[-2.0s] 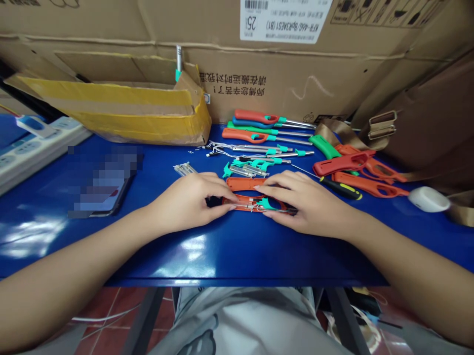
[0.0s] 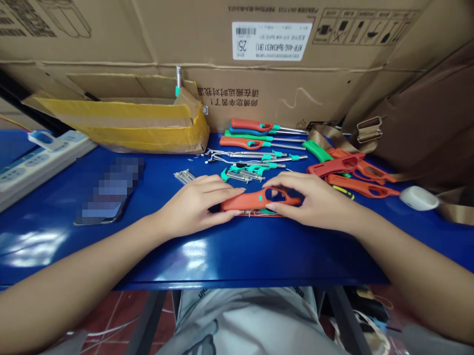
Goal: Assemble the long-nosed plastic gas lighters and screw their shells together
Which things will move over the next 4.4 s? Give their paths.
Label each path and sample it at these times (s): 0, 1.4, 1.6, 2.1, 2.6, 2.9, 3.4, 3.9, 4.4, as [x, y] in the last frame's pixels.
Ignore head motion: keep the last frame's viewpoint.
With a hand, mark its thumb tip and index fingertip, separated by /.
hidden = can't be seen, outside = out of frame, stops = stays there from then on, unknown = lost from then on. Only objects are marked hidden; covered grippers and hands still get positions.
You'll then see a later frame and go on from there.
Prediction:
orange lighter shell half: [253, 200] [247, 208] [247, 206] [247, 205] [246, 199] [246, 198] [247, 215] [241, 208] [230, 200]
orange long-nosed lighter body: [254, 213] [248, 212] [248, 209] [248, 208] [247, 202] [248, 201] [247, 218] [242, 211] [232, 202]
left hand: [238, 213]/[247, 194] [230, 217]/[233, 208] [232, 215]/[236, 205] [239, 213]/[238, 208] [239, 199]/[231, 213] [243, 201]/[245, 203] [245, 229]/[246, 222] [232, 216]/[237, 206] [224, 206]/[220, 201]
right hand: [269, 206]/[263, 192] [266, 216]/[257, 202] [266, 212]/[258, 202] [264, 212]/[263, 210] [265, 207]/[261, 198] [264, 214]/[256, 195] [260, 221]/[259, 221] [270, 216]/[283, 220] [283, 215]/[293, 209]

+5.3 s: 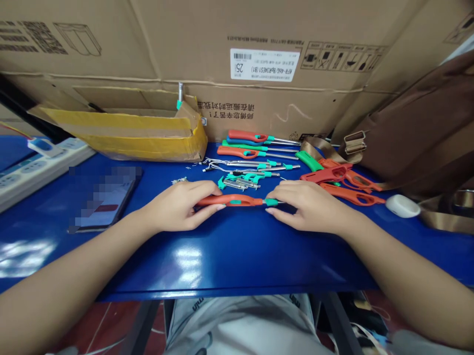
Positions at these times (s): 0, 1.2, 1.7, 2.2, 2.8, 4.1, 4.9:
orange long-nosed lighter body: [230, 202] [243, 207] [245, 210] [249, 212] [250, 215] [252, 220] [259, 219]
black and yellow screwdriver: hidden hidden [315, 192] [298, 173] [221, 165] [217, 180] [276, 174]
left hand: [221, 207]/[217, 204] [233, 217]/[233, 205] [226, 216]/[230, 206] [230, 222]/[237, 209] [233, 228]/[240, 213] [238, 238]/[244, 218] [241, 229]/[246, 213]
right hand: [269, 211]/[268, 207] [275, 206]/[280, 204] [316, 197]/[314, 188] [300, 184]/[296, 185] [221, 169]/[219, 166] [223, 184]/[219, 178] [280, 154]/[277, 170]

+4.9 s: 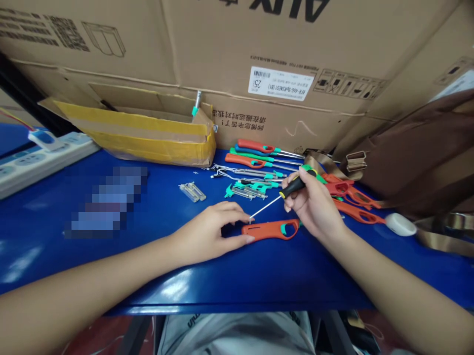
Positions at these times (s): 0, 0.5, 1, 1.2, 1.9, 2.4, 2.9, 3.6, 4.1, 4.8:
orange long-nosed lighter body: [270, 230] [270, 230] [270, 230] [270, 230] [270, 230] [270, 230] [270, 230] [268, 230] [268, 231] [247, 239]
black and yellow screwdriver: [294, 186] [289, 191] [292, 193] [292, 195] [289, 201] [288, 199] [304, 199] [292, 211] [291, 211] [247, 205]
left hand: [252, 239]/[256, 223] [251, 225]/[250, 227] [249, 230]/[250, 230] [248, 229]/[247, 230] [242, 224]/[242, 226] [244, 223]/[240, 222] [251, 245]/[255, 220] [249, 245]/[257, 227] [249, 247]/[258, 228] [246, 248]/[255, 232]
right hand: [299, 167]/[291, 182] [296, 171]/[288, 187] [298, 175]/[292, 188] [297, 178]/[291, 189] [289, 192]/[285, 197] [288, 190]/[282, 194] [310, 181]/[299, 191] [295, 201]/[287, 206] [291, 205]/[286, 210] [244, 221]/[228, 196]

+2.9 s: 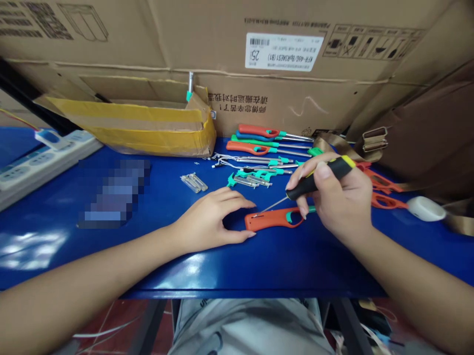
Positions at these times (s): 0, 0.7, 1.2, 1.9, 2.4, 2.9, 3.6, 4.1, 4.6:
orange long-nosed lighter body: [273, 219] [272, 219] [271, 220] [250, 228] [254, 225] [258, 221] [272, 220] [271, 220] [265, 223]
black and yellow screwdriver: [308, 184] [295, 198] [293, 199] [243, 194] [250, 195] [255, 197] [263, 194] [266, 193] [277, 202]
left hand: [254, 234]/[258, 209] [253, 234]/[261, 216] [253, 236]/[261, 217] [250, 237]/[259, 221] [251, 231]/[257, 220] [250, 231]/[257, 223] [254, 232]/[262, 218] [255, 232]/[262, 220] [255, 232]/[259, 223]
right hand: [315, 164]/[303, 176] [297, 187]/[289, 194] [293, 192]/[288, 198] [240, 211]/[221, 185] [251, 203]/[230, 178] [253, 206]/[239, 191] [274, 194]/[233, 182] [262, 197]/[242, 187] [258, 205]/[256, 200]

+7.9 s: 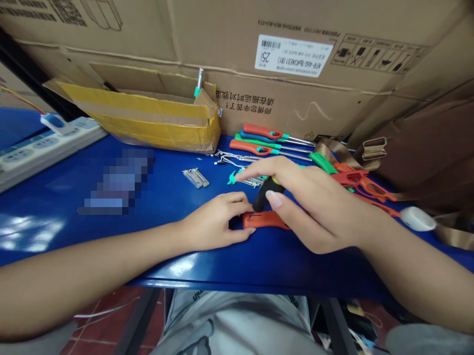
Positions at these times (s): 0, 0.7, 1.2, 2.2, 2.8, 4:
orange long-nosed lighter body: [269, 220] [260, 221] [265, 220] [273, 215] [251, 222] [252, 221]
black and yellow screwdriver: [267, 192] [268, 193] [263, 193] [264, 204] [262, 196] [263, 195]
right hand: [265, 199]/[243, 184] [257, 205]/[245, 184] [264, 200]/[240, 179] [250, 215]/[239, 191] [261, 206]/[236, 185] [261, 204]/[232, 183]

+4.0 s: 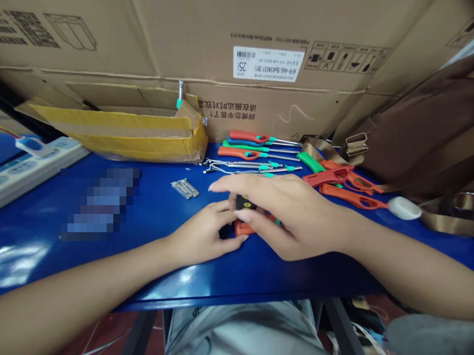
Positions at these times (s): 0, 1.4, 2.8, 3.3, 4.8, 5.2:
orange long-nosed lighter body: [244, 228] [246, 229] [254, 227] [245, 229] [246, 229] [249, 227]
black and yellow screwdriver: [245, 204] [247, 209] [254, 198] [247, 207] [251, 201] [243, 205]
left hand: [244, 235]/[246, 229] [245, 236]/[250, 227] [245, 237]/[247, 227] [245, 235]/[246, 228] [245, 236]/[249, 225] [247, 236]/[253, 222]
right hand: [244, 213]/[213, 194] [237, 216]/[224, 201] [241, 208]/[236, 198] [240, 220]/[227, 202] [232, 210]/[241, 201] [239, 214]/[222, 202]

